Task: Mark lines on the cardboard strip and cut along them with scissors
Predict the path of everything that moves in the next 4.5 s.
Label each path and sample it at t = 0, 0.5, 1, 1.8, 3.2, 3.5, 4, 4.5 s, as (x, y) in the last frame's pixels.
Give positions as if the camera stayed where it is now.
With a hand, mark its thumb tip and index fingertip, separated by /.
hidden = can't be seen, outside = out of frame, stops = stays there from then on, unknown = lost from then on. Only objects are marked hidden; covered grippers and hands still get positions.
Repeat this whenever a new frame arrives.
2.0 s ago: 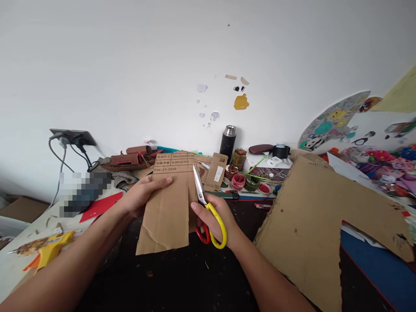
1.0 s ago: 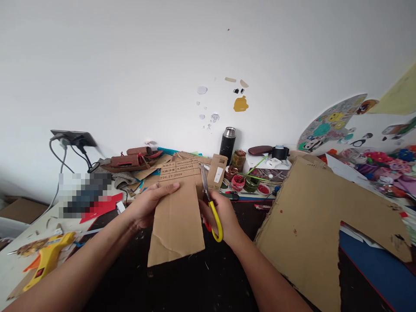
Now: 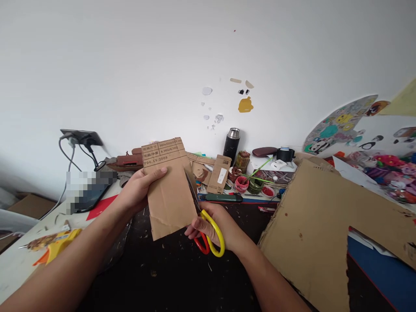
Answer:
scissors with red and yellow handles: (203, 218) (202, 219) (203, 217) (202, 216) (210, 211) stops
printed rectangular cardboard piece: (169, 187) (170, 188) (168, 186) (167, 188) (181, 203) (182, 204) (180, 203) (180, 201)
left hand: (160, 169)/(158, 168) (160, 168)/(158, 168) (158, 167)/(157, 166) (160, 169)/(158, 168) (173, 180)/(173, 175) (174, 181)/(173, 176) (172, 180)/(172, 177) (172, 186)/(171, 178)
right hand: (176, 219)/(175, 218) (176, 225)/(174, 221) (183, 209)/(177, 219) (181, 207)/(178, 221) (184, 198)/(192, 214) stops

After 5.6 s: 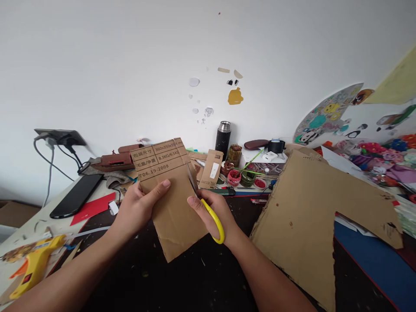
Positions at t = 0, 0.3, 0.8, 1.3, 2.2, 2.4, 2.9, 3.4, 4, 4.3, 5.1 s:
scissors with red and yellow handles: (203, 204) (203, 204) (202, 206) (202, 207) (202, 207) (202, 207) (201, 207) (201, 207) (200, 208) (200, 208) (199, 213)
printed rectangular cardboard piece: (170, 198) (170, 198) (171, 199) (172, 201) (174, 201) (174, 201) (174, 201) (174, 201) (174, 201) (174, 201) (148, 178)
left hand: (159, 179)/(158, 173) (159, 177)/(159, 172) (160, 180)/(162, 173) (161, 181)/(162, 174) (163, 181)/(164, 176) (164, 180)/(165, 176) (164, 181)/(166, 179) (164, 180)/(166, 177) (164, 180)/(165, 180) (164, 180)/(165, 180) (136, 158)/(133, 157)
right hand: (173, 196)/(180, 208) (174, 195)/(182, 209) (172, 195)/(181, 210) (173, 194)/(179, 210) (175, 193)/(183, 212) (176, 193)/(182, 212) (175, 194)/(182, 212) (175, 194)/(182, 213) (174, 194)/(182, 213) (174, 195)/(182, 213) (173, 195)/(171, 211)

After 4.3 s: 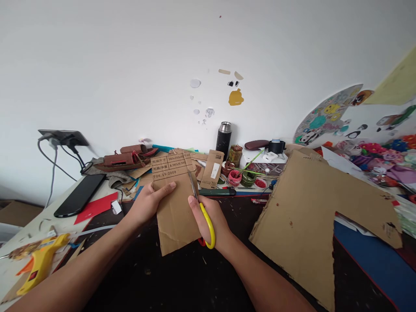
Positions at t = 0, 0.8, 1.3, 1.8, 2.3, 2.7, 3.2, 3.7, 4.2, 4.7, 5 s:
scissors with red and yellow handles: (201, 207) (200, 212) (212, 197) (210, 200) (211, 199) (212, 197) (199, 210) (201, 207) (201, 207) stops
printed rectangular cardboard piece: (176, 201) (150, 178) (166, 202) (168, 212) (166, 220) (170, 202) (156, 185) (164, 196) (169, 201) (177, 208) (178, 208)
narrow cardboard strip: hidden hidden hidden hidden (199, 181) (191, 178) (175, 162) (185, 170) (187, 173) (196, 179) (196, 178)
left hand: (166, 180)/(167, 180) (138, 158)/(136, 157) (159, 178)/(159, 181) (164, 180)/(164, 185) (164, 181)/(166, 186) (157, 172)/(158, 174) (142, 159)/(141, 159) (152, 169)/(153, 169) (155, 171)/(157, 170) (162, 179)/(165, 174) (164, 180)/(166, 176)
right hand: (176, 195)/(183, 213) (175, 195)/(172, 210) (187, 182)/(183, 187) (179, 190)/(186, 193) (180, 192)/(187, 198) (186, 184)/(187, 193) (176, 203)/(175, 211) (175, 198)/(179, 210) (174, 199)/(187, 212) (175, 195)/(175, 207) (175, 194)/(173, 205)

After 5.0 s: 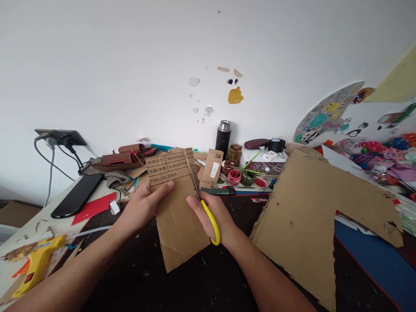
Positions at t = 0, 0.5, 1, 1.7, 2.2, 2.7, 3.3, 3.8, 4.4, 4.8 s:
scissors with red and yellow handles: (202, 204) (203, 203) (203, 204) (203, 204) (203, 204) (210, 198) (218, 194) (216, 195) (214, 199) (212, 198)
printed rectangular cardboard piece: (177, 208) (178, 208) (178, 209) (178, 209) (177, 209) (179, 209) (179, 234) (180, 210) (184, 214) (182, 215)
left hand: (162, 180)/(165, 175) (163, 181)/(164, 177) (162, 183)/(163, 178) (161, 182)/(160, 177) (162, 182)/(161, 177) (163, 181)/(163, 178) (176, 197)/(179, 198) (168, 181)/(171, 183) (159, 172)/(162, 186) (160, 173)/(160, 187)
right hand: (174, 194)/(173, 205) (175, 192)/(173, 205) (175, 193)/(172, 205) (175, 193)/(172, 207) (176, 192)/(175, 210) (184, 185)/(184, 202) (193, 177)/(196, 193) (187, 182)/(187, 192) (181, 189)/(189, 197) (180, 189)/(188, 198)

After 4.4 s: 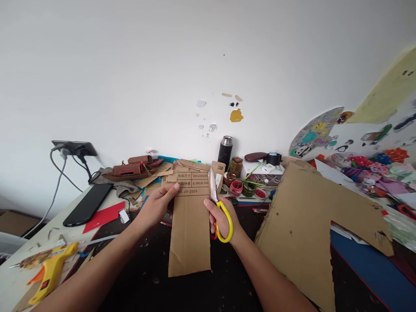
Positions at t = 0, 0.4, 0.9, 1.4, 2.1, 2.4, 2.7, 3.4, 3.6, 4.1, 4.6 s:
scissors with red and yellow handles: (218, 207) (216, 207) (217, 206) (221, 203) (217, 205) (214, 207) (210, 210) (203, 217) (202, 218) stops
printed rectangular cardboard piece: (191, 221) (189, 222) (186, 221) (190, 227) (188, 228) (187, 221) (178, 204) (173, 199) (173, 201) (175, 206) (177, 209)
left hand: (170, 182)/(170, 195) (171, 183)/(168, 196) (176, 191)/(173, 197) (178, 193)/(174, 200) (179, 192)/(177, 195) (174, 187)/(174, 190) (159, 175)/(160, 174) (150, 171)/(153, 169) (153, 173)/(155, 171) (158, 174)/(158, 174) (160, 175)/(158, 178)
right hand: (189, 198)/(194, 206) (188, 198)/(193, 207) (192, 194)/(195, 204) (196, 189)/(200, 203) (193, 192)/(196, 208) (190, 196)/(196, 218) (191, 196)/(185, 212) (184, 207)/(175, 218) (180, 209)/(185, 222) (175, 210)/(187, 224) (175, 209)/(186, 224)

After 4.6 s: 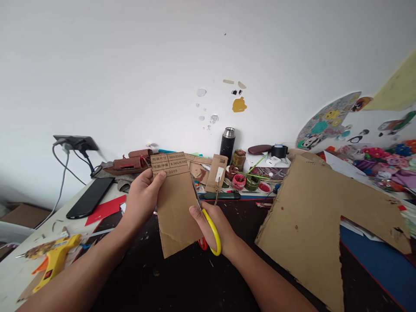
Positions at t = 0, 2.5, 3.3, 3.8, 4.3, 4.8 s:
scissors with red and yellow handles: (205, 216) (238, 189) (234, 191) (231, 192) (225, 196) (223, 199)
printed rectangular cardboard piece: (176, 203) (110, 165) (158, 244) (156, 255) stops
narrow cardboard strip: (216, 198) (216, 198) (216, 198) (208, 207) (202, 178) (214, 189)
left hand: (158, 168)/(157, 172) (85, 152)/(96, 153) (164, 202)/(153, 204) (188, 212)/(182, 217) (186, 195)/(176, 203) (194, 215)/(183, 220)
right hand: (175, 203)/(186, 219) (226, 170)/(214, 183) (220, 171)/(210, 184) (216, 173)/(206, 187) (205, 177)/(198, 190) (197, 181)/(203, 202)

